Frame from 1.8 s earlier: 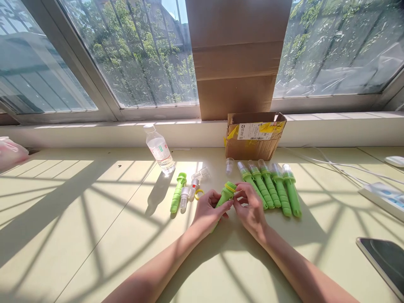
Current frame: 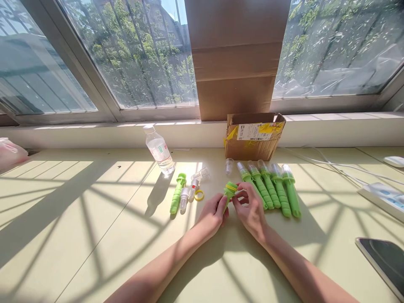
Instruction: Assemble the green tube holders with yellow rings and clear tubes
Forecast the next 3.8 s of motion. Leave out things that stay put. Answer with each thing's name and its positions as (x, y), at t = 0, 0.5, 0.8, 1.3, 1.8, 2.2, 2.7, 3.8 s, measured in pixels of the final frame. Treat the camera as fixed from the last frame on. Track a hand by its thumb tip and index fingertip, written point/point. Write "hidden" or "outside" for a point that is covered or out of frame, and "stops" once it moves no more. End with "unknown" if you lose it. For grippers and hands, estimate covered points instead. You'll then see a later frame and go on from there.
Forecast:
green tube holder: (227, 199) (225, 198) (224, 195) (224, 196) (224, 200) (221, 206) stops
right hand: (233, 195)/(235, 191) (233, 198)/(232, 192) (234, 200)/(228, 187) (232, 198)/(233, 190) (232, 198)/(233, 191) (233, 198)/(232, 190) (233, 196)/(232, 191) (234, 197)/(233, 196)

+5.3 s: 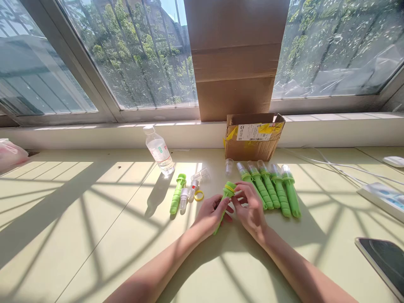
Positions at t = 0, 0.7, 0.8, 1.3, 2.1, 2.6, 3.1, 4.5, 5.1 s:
left hand: (231, 197)/(232, 206) (227, 194)/(228, 214) (226, 194)/(228, 214) (227, 195)/(227, 212) (236, 201)/(227, 208) (237, 206)/(225, 203) (233, 200)/(227, 207) (231, 198)/(229, 211) (234, 200)/(224, 205)

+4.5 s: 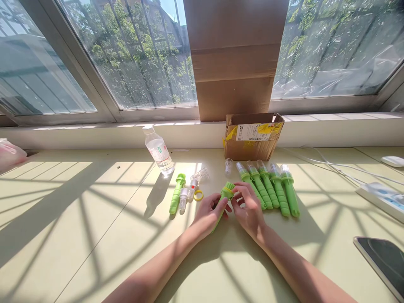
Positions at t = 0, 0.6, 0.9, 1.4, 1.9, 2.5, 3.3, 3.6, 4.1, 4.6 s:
left hand: (231, 198)/(228, 211) (233, 200)/(223, 205) (233, 198)/(226, 205) (238, 208)/(226, 204) (228, 205)/(225, 201) (231, 200)/(227, 201) (232, 199)/(225, 201) (232, 198)/(227, 204) (233, 204)/(224, 202) (232, 200)/(225, 206)

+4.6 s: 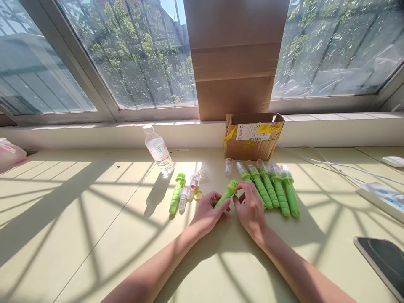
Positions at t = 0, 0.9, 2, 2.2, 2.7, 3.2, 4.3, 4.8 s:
green tube holder: (225, 196) (225, 196) (224, 195) (224, 198) (219, 203) (218, 199) (215, 197) (230, 193)
yellow ring: (232, 188) (231, 187) (230, 187) (230, 187) (223, 182) (216, 179) (211, 177) (231, 177)
left hand: (232, 199)/(225, 205) (233, 201)/(224, 202) (234, 199)/(225, 202) (231, 197)/(226, 204) (222, 191)/(227, 200) (220, 188)/(221, 195) (217, 187)/(220, 191) (224, 197)/(227, 185)
right hand: (239, 195)/(236, 191) (238, 193)/(236, 191) (238, 194)/(235, 192) (237, 194)/(234, 190) (232, 191)/(230, 194) (235, 188)/(233, 192) (232, 189)/(228, 190) (227, 194)/(226, 190)

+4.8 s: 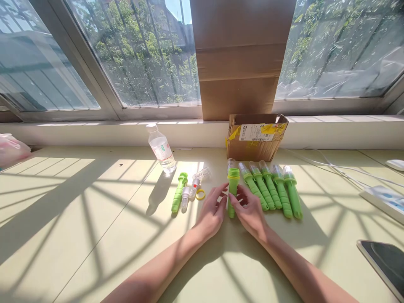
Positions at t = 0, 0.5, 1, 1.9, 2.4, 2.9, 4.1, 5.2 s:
yellow ring: (234, 177) (234, 176) (234, 176) (234, 176) (234, 176) (229, 179) (224, 197) (225, 192)
clear tube with red dot: (194, 188) (194, 188) (195, 187) (195, 185) (197, 185) hidden (212, 196) (213, 186)
left hand: (226, 196)/(229, 185) (215, 196)/(212, 184) (217, 198)/(219, 190) (219, 198)/(217, 194) (217, 198)/(218, 194) (212, 199)/(225, 188) (213, 198)/(217, 189) (217, 193)/(205, 173)
right hand: (229, 194)/(228, 190) (231, 193)/(231, 191) (231, 194)/(231, 192) (231, 194)/(232, 193) (231, 194)/(232, 193) (235, 195)/(235, 187) (234, 202)/(231, 196) (229, 198)/(225, 193)

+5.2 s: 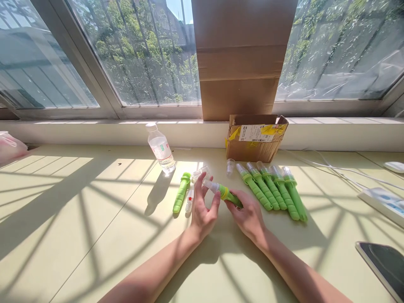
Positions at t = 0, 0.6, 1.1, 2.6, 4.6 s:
green tube holder: (232, 198) (238, 190) (242, 191) (232, 196) (226, 198)
yellow ring: (225, 193) (233, 183) (240, 185) (226, 189) (220, 186)
clear tube with red dot: (213, 187) (226, 173) (235, 173) (219, 182) (215, 179)
clear plastic cap: (198, 175) (198, 175) hidden (214, 178) (213, 176)
left hand: (217, 193)/(205, 174) (221, 195)/(216, 175) (200, 176)/(200, 171) (217, 169)/(214, 178) (217, 149)/(211, 165)
right hand: (229, 199)/(225, 194) (231, 191)/(231, 194) (234, 191)/(243, 202) (227, 198)/(232, 201) (229, 197)/(227, 207)

